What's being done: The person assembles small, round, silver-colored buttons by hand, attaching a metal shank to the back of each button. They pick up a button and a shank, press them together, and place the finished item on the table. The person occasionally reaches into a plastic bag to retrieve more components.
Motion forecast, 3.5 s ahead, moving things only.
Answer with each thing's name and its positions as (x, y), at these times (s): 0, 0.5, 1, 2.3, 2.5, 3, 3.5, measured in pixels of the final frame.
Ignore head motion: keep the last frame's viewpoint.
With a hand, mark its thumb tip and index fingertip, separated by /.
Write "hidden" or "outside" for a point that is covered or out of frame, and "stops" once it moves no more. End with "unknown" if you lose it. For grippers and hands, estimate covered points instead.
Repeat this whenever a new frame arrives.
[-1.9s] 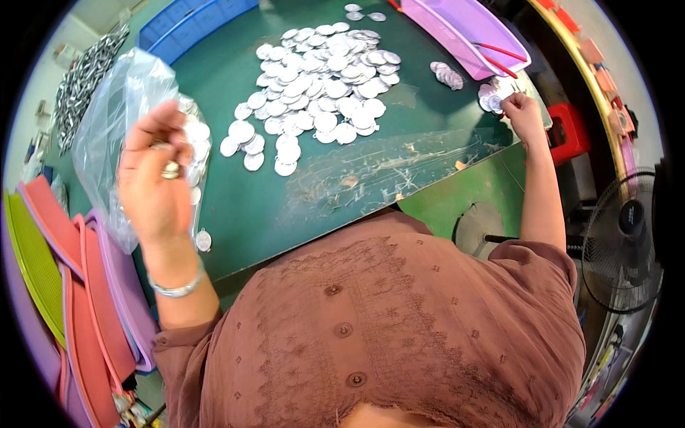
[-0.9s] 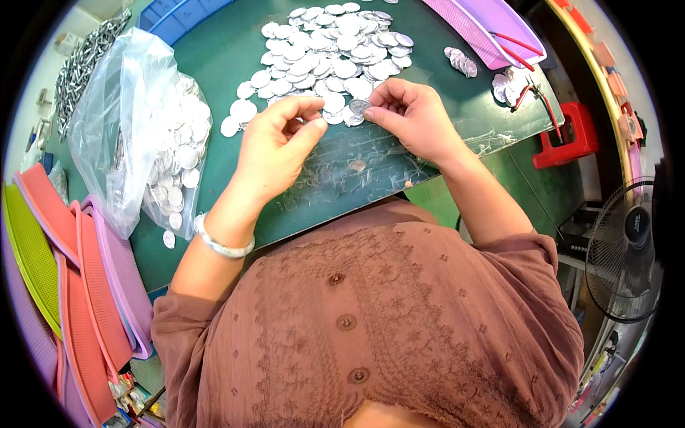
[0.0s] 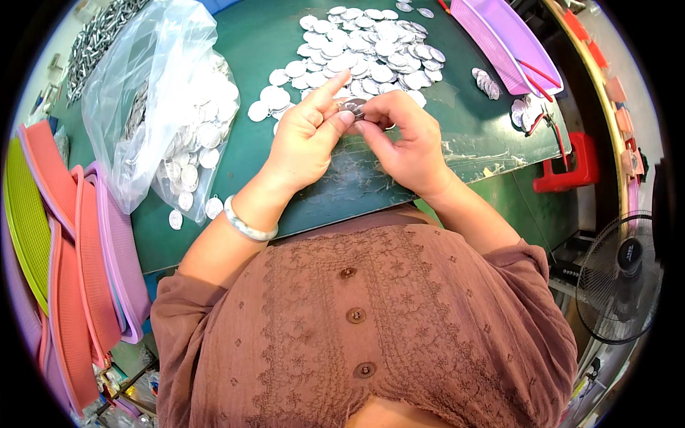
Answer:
round silver button: (383, 119) (383, 119) (384, 118) (361, 115) stops
left hand: (352, 117)/(348, 75) (343, 117)/(340, 75) (332, 104)/(340, 107) (351, 119)/(362, 104) (349, 118)/(359, 101) (357, 121)/(365, 92) (355, 120)/(372, 94)
right hand: (367, 123)/(370, 113) (387, 106)/(387, 98) (388, 131)/(398, 121) (381, 125)/(382, 115) (378, 129)/(379, 121) (380, 131)/(380, 124) (378, 135)/(378, 127)

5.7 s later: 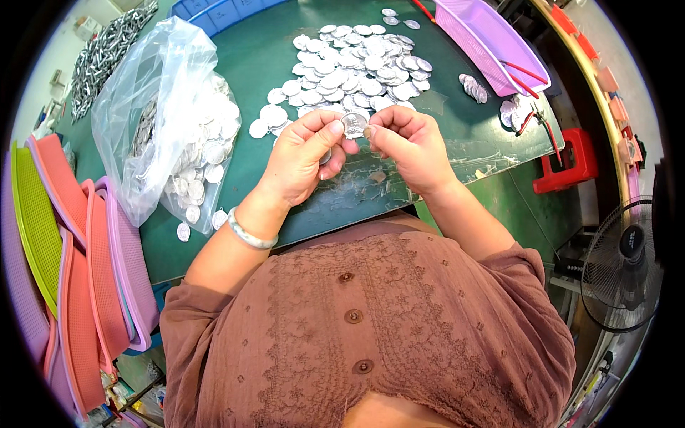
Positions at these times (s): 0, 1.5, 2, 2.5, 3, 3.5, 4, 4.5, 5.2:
round silver button: hidden (387, 131) (359, 130) (354, 120) (360, 125) (361, 129) (325, 142) hidden hidden
round silver button: hidden hidden hidden hidden hidden hidden hidden (372, 90) (348, 112)
handful of silver buttons: (324, 156) hidden hidden (328, 154) (318, 141) (317, 150) (315, 157) (318, 153) hidden
left hand: (336, 122)/(349, 121) (350, 139)/(358, 134) (344, 130)/(347, 131) (340, 126)/(348, 109) (350, 139)/(356, 122) (354, 142)/(359, 129) (326, 122)/(334, 119) (334, 127)/(343, 121) (331, 119)/(334, 114)
right hand: (371, 132)/(369, 132) (388, 134)/(395, 126) (382, 128)/(372, 130) (372, 130)/(372, 118) (368, 132)/(369, 121) (367, 137)/(366, 124) (383, 92)/(382, 73) (380, 88)/(382, 84) (363, 116)/(361, 110)

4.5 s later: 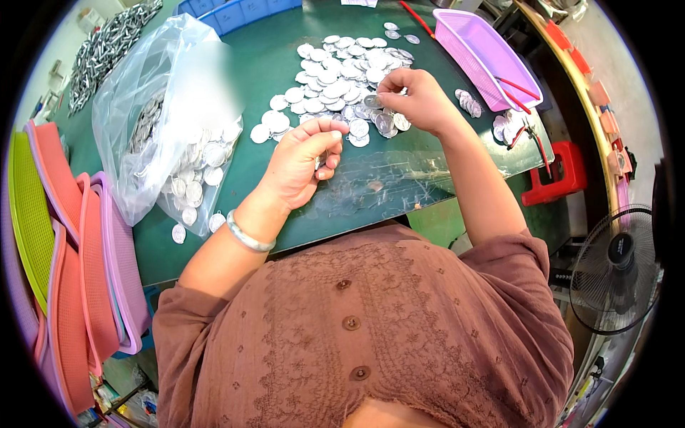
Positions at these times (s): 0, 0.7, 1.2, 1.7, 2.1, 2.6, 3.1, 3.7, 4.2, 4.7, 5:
round silver button: (374, 102) (351, 122) (351, 124) (347, 128) (335, 138) hidden hidden hidden hidden hidden hidden
round silver button: hidden hidden hidden hidden hidden (380, 124) (348, 125) stops
left hand: (337, 136)/(345, 130) (335, 128)/(337, 123) (334, 126)/(340, 122) (332, 128)/(334, 131) (320, 128)/(329, 127) (335, 135)/(345, 129) (332, 128)/(336, 127) (332, 127)/(336, 129) (331, 125)/(336, 128) (332, 125)/(338, 125) (333, 125)/(342, 125)
right hand: (381, 101)/(383, 96) (365, 127)/(364, 121) (365, 132)/(366, 126) (370, 123)/(360, 129) (399, 117)/(396, 105) (387, 123)/(389, 119) (368, 125)/(359, 128) (366, 129)/(359, 129) (365, 133)/(358, 136) (364, 137)/(362, 133) (367, 137)/(364, 132)

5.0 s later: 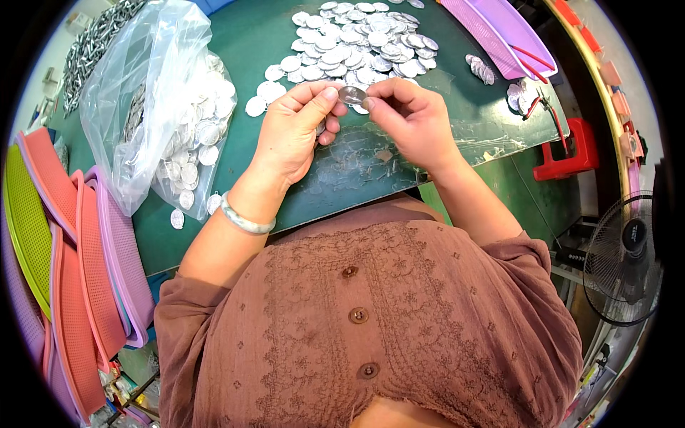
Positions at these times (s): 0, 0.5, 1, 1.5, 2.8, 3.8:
left hand: (332, 91)/(342, 91) (339, 98)/(347, 92) (349, 108)/(355, 85) (345, 107)/(355, 97) (336, 99)/(340, 104) (345, 106)/(343, 110)
right hand: (371, 103)/(368, 97) (372, 105)/(373, 97) (373, 113)/(369, 100) (365, 111)/(364, 82) (364, 114)/(366, 85) (361, 121)/(355, 86)

